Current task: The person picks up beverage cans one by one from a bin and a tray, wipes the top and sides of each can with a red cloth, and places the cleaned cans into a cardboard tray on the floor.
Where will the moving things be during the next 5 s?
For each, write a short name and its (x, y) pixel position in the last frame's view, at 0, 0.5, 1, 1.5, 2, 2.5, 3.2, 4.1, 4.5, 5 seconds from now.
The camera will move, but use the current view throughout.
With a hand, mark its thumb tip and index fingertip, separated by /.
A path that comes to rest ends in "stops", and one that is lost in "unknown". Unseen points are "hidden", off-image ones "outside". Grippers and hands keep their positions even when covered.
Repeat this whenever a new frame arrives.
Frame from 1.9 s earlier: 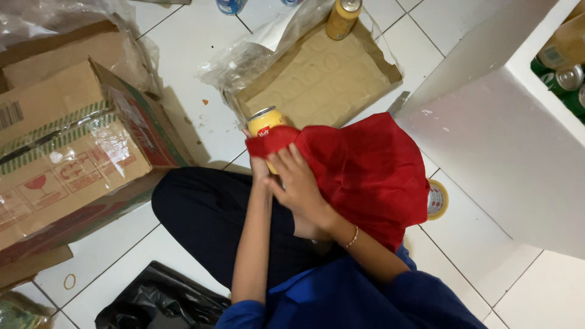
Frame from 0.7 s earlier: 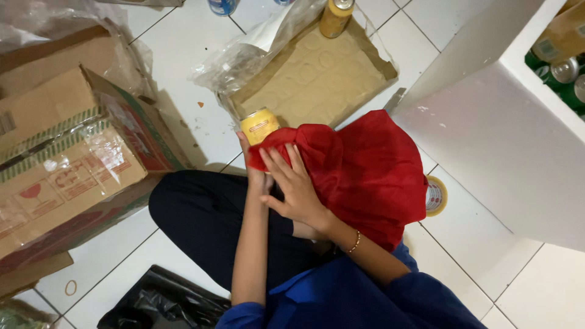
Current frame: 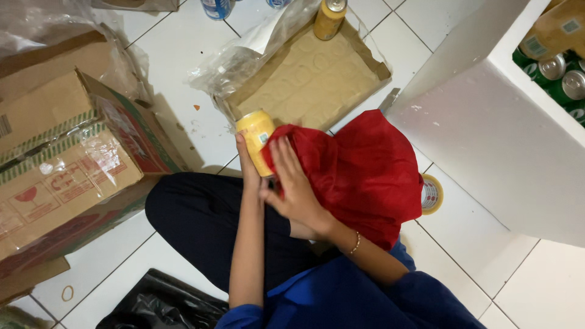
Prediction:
yellow beverage can: (259, 143) (261, 138) (263, 133) (256, 141) (261, 142) (257, 133) (241, 133) (233, 143) (230, 146) (225, 146)
left hand: (238, 135)/(259, 127) (253, 138)/(265, 124) (241, 133)/(265, 124) (234, 136)/(262, 127) (245, 137)/(267, 127) (237, 131)/(257, 125) (222, 134)/(246, 121) (214, 145)/(242, 125) (205, 152)/(228, 128) (203, 151)/(224, 136)
right hand: (258, 194)/(270, 152) (253, 159)/(264, 129) (249, 194)/(261, 164) (275, 166)/(277, 148) (272, 133)/(275, 112) (263, 169)/(262, 154) (249, 170)/(252, 161) (248, 149)/(248, 130) (261, 168)/(262, 159) (297, 158)/(289, 159)

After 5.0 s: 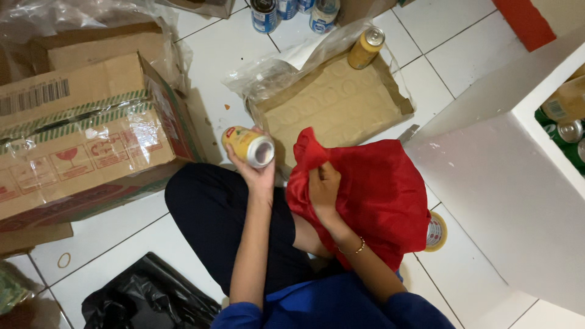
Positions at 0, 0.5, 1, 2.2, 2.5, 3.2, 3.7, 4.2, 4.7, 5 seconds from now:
yellow beverage can: (248, 146) (253, 146) (256, 147) (256, 145) (254, 142) (261, 141) stops
left hand: (227, 147)/(249, 137) (246, 138)/(258, 136) (248, 137)/(260, 137) (257, 136)/(262, 133) (256, 133)/(257, 130) (266, 134)/(273, 134) (258, 136)/(264, 135) (249, 137)/(262, 135) (248, 137)/(262, 135) (256, 136)/(267, 135)
right hand: (313, 171)/(305, 170) (281, 182)/(283, 191) (290, 178)/(280, 168) (296, 169)/(286, 151) (288, 177)/(281, 152) (289, 175)/(279, 162) (306, 179)/(301, 167) (294, 170)/(285, 159) (280, 168)/(273, 156) (285, 167)/(277, 151)

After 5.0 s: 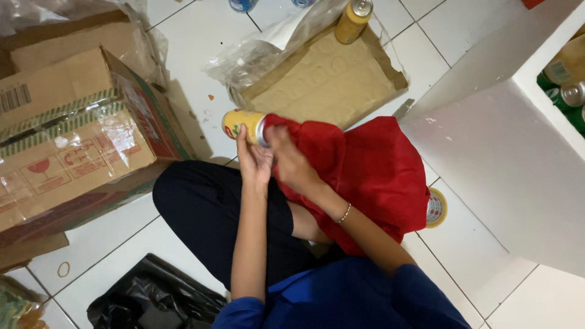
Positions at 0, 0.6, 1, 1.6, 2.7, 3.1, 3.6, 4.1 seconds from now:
yellow beverage can: (247, 127) (249, 128) (256, 125) (288, 135) (284, 134) stops
red cloth: (355, 177) (359, 178) (358, 178) (368, 181) stops
left hand: (242, 125)/(254, 122) (252, 131)/(254, 121) (281, 140)/(255, 126) (301, 153)/(282, 120) (300, 151)/(281, 123) (298, 153)/(277, 122) stops
right hand: (276, 155)/(266, 139) (289, 153)/(275, 116) (294, 178)/(282, 148) (327, 140)/(326, 129) (304, 159)/(296, 145) (309, 157)/(299, 146) (311, 158)/(300, 151) (315, 159)/(303, 153)

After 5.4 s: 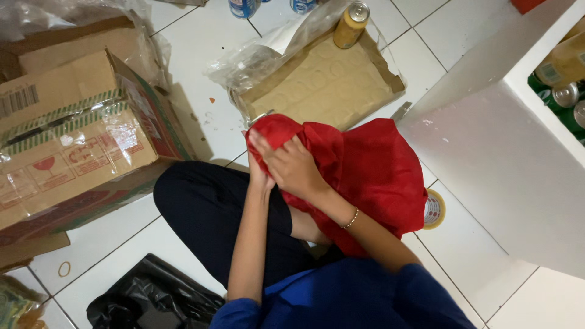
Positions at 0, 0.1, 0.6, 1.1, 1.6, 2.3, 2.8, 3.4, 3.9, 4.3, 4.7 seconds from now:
yellow beverage can: (262, 128) (262, 130) (261, 141) (259, 136) (260, 142) (319, 137) (336, 45) (331, 40) stops
red cloth: (347, 178) (348, 177) (357, 181) (358, 182) (361, 185) (356, 189) stops
left hand: (243, 133)/(270, 127) (244, 135)/(270, 124) (247, 136)/(264, 127) (255, 140)/(245, 121) (256, 137)/(259, 126) (322, 162)/(300, 124) (297, 142)/(277, 126) (299, 146)/(287, 133) (300, 149)/(289, 137) (302, 145)/(291, 131) (301, 155)/(295, 139)
right hand: (264, 166)/(258, 155) (265, 154)/(256, 129) (277, 149)/(279, 138) (286, 162)/(284, 156) (316, 199)/(318, 182) (312, 151)/(322, 116) (331, 61)/(332, 19) (337, 35)/(317, 23) (334, 35)/(312, 22) (328, 27)/(310, 17) (356, 52)/(345, 19)

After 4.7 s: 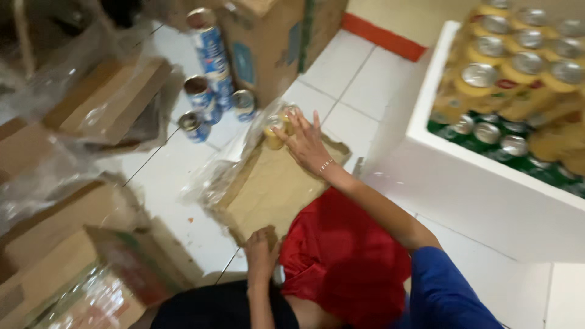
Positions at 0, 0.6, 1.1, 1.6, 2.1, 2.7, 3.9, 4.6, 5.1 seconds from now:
yellow beverage can: (464, 92) (459, 88) (436, 114) (275, 241) (254, 236) (263, 230) hidden (257, 237) (257, 235)
red cloth: (346, 260) (346, 260) (346, 260) (346, 260) (348, 250) (340, 253) (317, 252) (340, 260) (334, 256)
left hand: (284, 242)/(273, 230) (281, 247)/(269, 235) (286, 244)/(277, 230) (267, 247)/(275, 230) (234, 247)/(254, 227) (255, 232)/(239, 226) (249, 233)/(251, 222) (232, 241)/(248, 225) (232, 241)/(255, 224)
right hand: (294, 146)/(274, 129) (441, 100)/(500, 72) (419, 130)/(483, 105) (275, 243)/(274, 223) (291, 282)/(294, 261) (338, 207)/(328, 209) (261, 249)/(248, 228) (308, 215)/(319, 226) (302, 221)/(292, 221)

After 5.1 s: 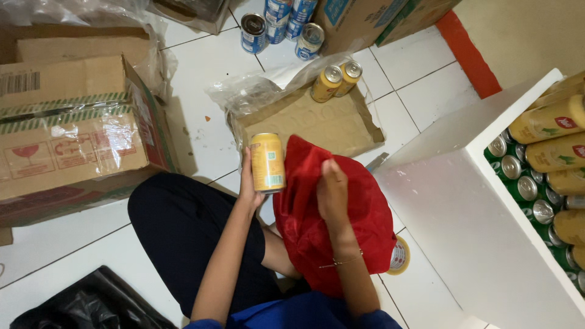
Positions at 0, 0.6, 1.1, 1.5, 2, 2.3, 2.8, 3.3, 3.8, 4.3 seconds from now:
yellow beverage can: (267, 163) (269, 169) (265, 169) (258, 159) (265, 169) (265, 168) (254, 164) (259, 165) (260, 171) (259, 163)
left hand: (249, 151)/(272, 151) (251, 148)/(271, 149) (261, 156)/(266, 150) (249, 152)/(260, 148) (267, 156)/(263, 149) (252, 153)/(267, 152) (251, 153)/(267, 149) (244, 154)/(265, 150) (238, 156)/(266, 151) (241, 154)/(271, 147)
right hand: (324, 168)/(314, 164) (282, 164)/(286, 150) (273, 163)/(273, 150) (256, 187)/(263, 173) (271, 171)/(280, 155) (275, 164)/(279, 146) (262, 176)/(264, 160) (265, 192)/(280, 171) (273, 167)/(269, 158) (271, 193)/(266, 190)

